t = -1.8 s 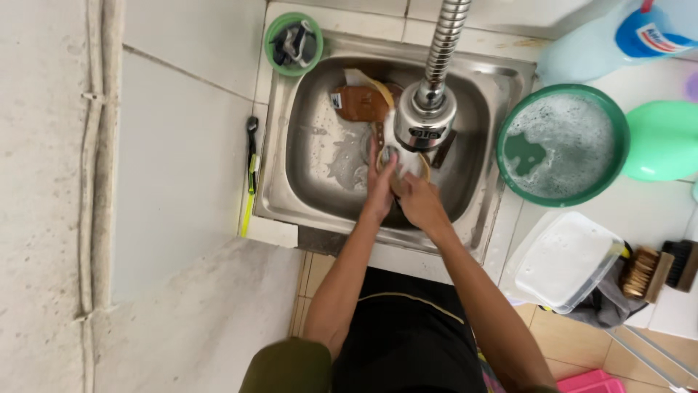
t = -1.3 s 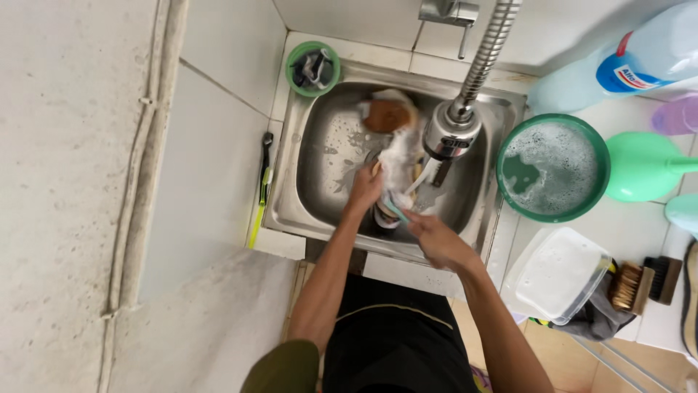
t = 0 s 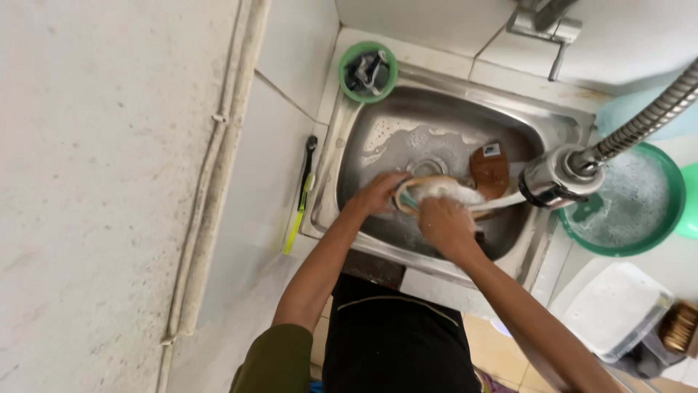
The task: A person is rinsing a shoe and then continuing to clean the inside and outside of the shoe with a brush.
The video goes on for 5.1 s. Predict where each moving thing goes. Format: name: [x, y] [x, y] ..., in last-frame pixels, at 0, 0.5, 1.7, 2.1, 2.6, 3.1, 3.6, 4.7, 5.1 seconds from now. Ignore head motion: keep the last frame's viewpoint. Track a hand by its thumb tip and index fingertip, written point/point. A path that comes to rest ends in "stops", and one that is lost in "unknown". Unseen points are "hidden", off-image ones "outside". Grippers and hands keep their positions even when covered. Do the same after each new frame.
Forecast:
tan and brown sneaker: [449, 194] [450, 196] [455, 179] [459, 181] [455, 186] [456, 185] [453, 196] [435, 188] [434, 180]
light blue long-handled brush: [412, 201] [407, 197] [427, 191] [424, 186] [426, 202] [428, 209] [454, 220] [442, 217] [507, 208]
left hand: [420, 224]/[430, 175] [424, 216]/[430, 177] [417, 156]/[416, 139] [421, 155]/[425, 143] [417, 150]/[421, 138] [424, 151]/[421, 137] [419, 177]/[427, 135] [435, 175]/[429, 171] [419, 166]/[414, 170]
right hand: [430, 219]/[433, 232] [425, 215]/[425, 228] [437, 198]/[424, 187] [430, 194]/[421, 182] [438, 218]/[427, 201] [441, 226]/[430, 211] [469, 254]/[463, 249] [463, 241]/[462, 235] [505, 243]/[510, 228]

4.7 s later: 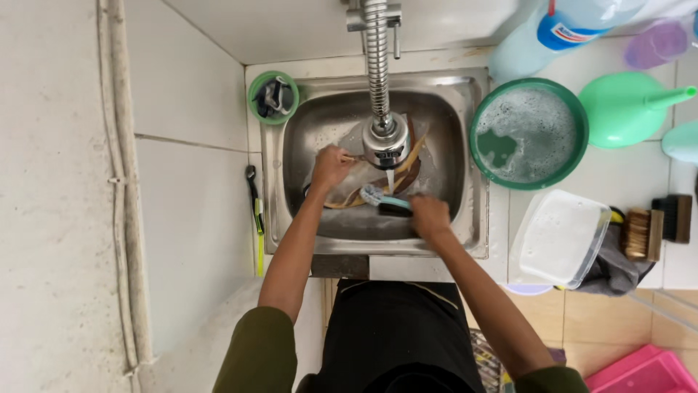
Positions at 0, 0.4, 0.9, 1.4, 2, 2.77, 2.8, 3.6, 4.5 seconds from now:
tan and brown sneaker: [369, 177] [366, 170] [366, 172] [355, 158] [374, 176] [371, 188] [370, 187] [371, 194] [358, 191]
light blue long-handled brush: [389, 201] [424, 181] [372, 191] [325, 157] [333, 197] [276, 263] [275, 264] [180, 297] [208, 275]
left hand: [364, 165]/[360, 164] [346, 163]/[346, 167] [328, 144]/[323, 139] [334, 145]/[342, 136] [335, 170]/[333, 161] [300, 190]/[301, 180] [298, 189]/[299, 179] [276, 191]/[294, 176] [268, 190]/[284, 182]
right hand: [414, 216]/[413, 211] [438, 206]/[441, 191] [414, 204]/[422, 194] [364, 172]/[370, 168] [392, 210]/[406, 213] [332, 241]/[340, 236] [334, 240]/[339, 237] [309, 199]/[306, 199] [317, 239]/[301, 217]

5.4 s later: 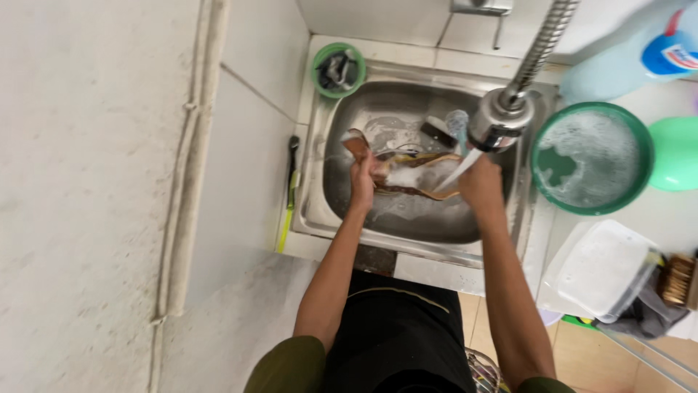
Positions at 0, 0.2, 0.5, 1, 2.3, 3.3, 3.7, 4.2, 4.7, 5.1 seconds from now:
tan and brown sneaker: [412, 175] [411, 169] [417, 172] [418, 170] [413, 174] [414, 184] [416, 181] [419, 189] [428, 169] [412, 165]
light blue long-handled brush: [461, 135] [427, 136] stops
left hand: [374, 140]/[383, 147] [381, 134]/[387, 167] [420, 176]/[412, 155] [387, 134]/[406, 157] [394, 156]/[383, 136] [398, 159]/[374, 147] [407, 154]/[370, 146] [410, 139]/[376, 153] [439, 215]/[388, 152] [414, 190]/[390, 151]
right hand: [464, 163]/[463, 152] [417, 155]/[417, 152] [436, 134]/[420, 146] [446, 151]/[430, 164] [430, 141]/[425, 145] [434, 156]/[413, 182] [456, 152]/[437, 158] [431, 163]/[426, 152] [465, 158]/[434, 154] [457, 162]/[463, 141]

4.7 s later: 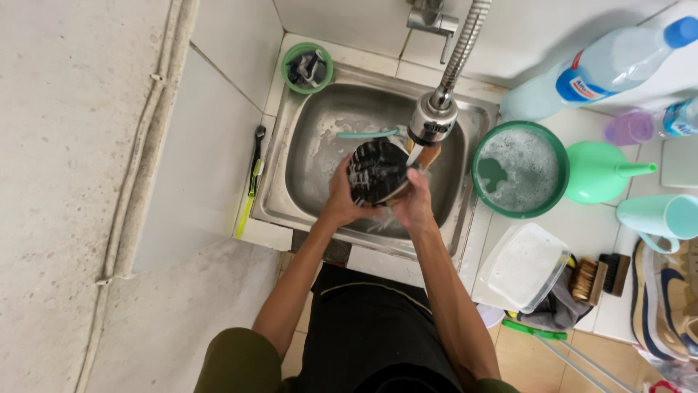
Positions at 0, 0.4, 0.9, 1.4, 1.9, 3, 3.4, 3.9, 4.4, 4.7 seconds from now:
tan and brown sneaker: [382, 171] [369, 169] [374, 179] [381, 188] [378, 182] [383, 187] [373, 179] [371, 183] [376, 195] [377, 183]
left hand: [389, 213]/[349, 155] [371, 192]/[350, 154] [367, 202]/[378, 152] [386, 186]/[400, 167] [382, 202]/[360, 150] [393, 188]/[384, 188] [384, 176]/[405, 187] [366, 172]/[395, 184] [371, 178]/[394, 197] [387, 169]/[393, 185]
right hand: [413, 163]/[388, 158] [407, 167]/[413, 149] [388, 142]/[397, 143] [404, 129]/[382, 129] [389, 163]/[382, 157] [395, 142]/[399, 152] [409, 159]/[401, 176] [401, 162]/[403, 188] [393, 177]/[382, 177] [410, 165]/[398, 163]

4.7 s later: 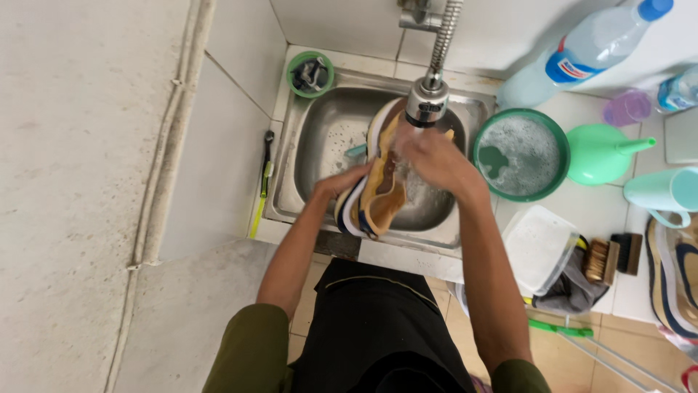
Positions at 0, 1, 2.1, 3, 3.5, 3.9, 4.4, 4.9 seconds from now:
tan and brown sneaker: [380, 175] [343, 142] [350, 163] [371, 149] [371, 149] [371, 149] [371, 149] [377, 157]
light blue long-handled brush: [357, 151] [357, 151] [387, 151] [416, 171] [415, 186] [412, 184] [394, 155] [372, 124]
left hand: [388, 160]/[396, 177] [341, 163]/[300, 143] [333, 153]/[328, 167] [414, 132]/[415, 131] [395, 124]/[408, 145] [422, 138]/[394, 135] [383, 119]/[395, 135] [379, 157]/[355, 128]
right hand: [407, 150]/[396, 151] [357, 174]/[357, 160] [395, 187]/[398, 181] [437, 200]/[424, 196] [410, 167]/[411, 169] [383, 101]/[378, 123] [400, 189]/[397, 191] [387, 166]/[385, 163]

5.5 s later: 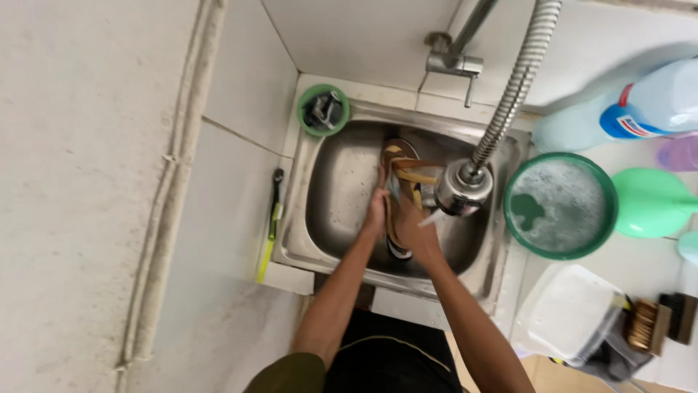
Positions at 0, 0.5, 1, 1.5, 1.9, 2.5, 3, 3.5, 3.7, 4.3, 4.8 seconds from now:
tan and brown sneaker: [401, 194] [401, 192] [407, 192] [408, 194] [407, 194] [405, 194] [406, 196] [414, 199] [408, 195] [413, 196] [416, 203]
light blue long-handled brush: [395, 192] [396, 222] [395, 215] [396, 216] [387, 212] [383, 212] [395, 216] [414, 237] [405, 248] [410, 229] [399, 231]
left hand: [395, 189]/[385, 160] [387, 191]/[380, 162] [386, 175]/[383, 161] [390, 183]/[391, 165] [382, 190]/[388, 170] [377, 187]/[393, 189] [378, 191]/[386, 176] [401, 209]/[414, 235] [395, 203]/[394, 195] [407, 277]/[385, 211] [405, 246]/[401, 196]
right hand: [404, 213]/[397, 193] [405, 248]/[399, 225] [404, 238]/[397, 221] [402, 251]/[400, 227] [396, 250]/[391, 220] [392, 257]/[386, 226] [402, 252]/[396, 222] [422, 249]/[418, 238] [414, 272]/[406, 266] [438, 240]/[426, 237] [426, 243]/[429, 253]

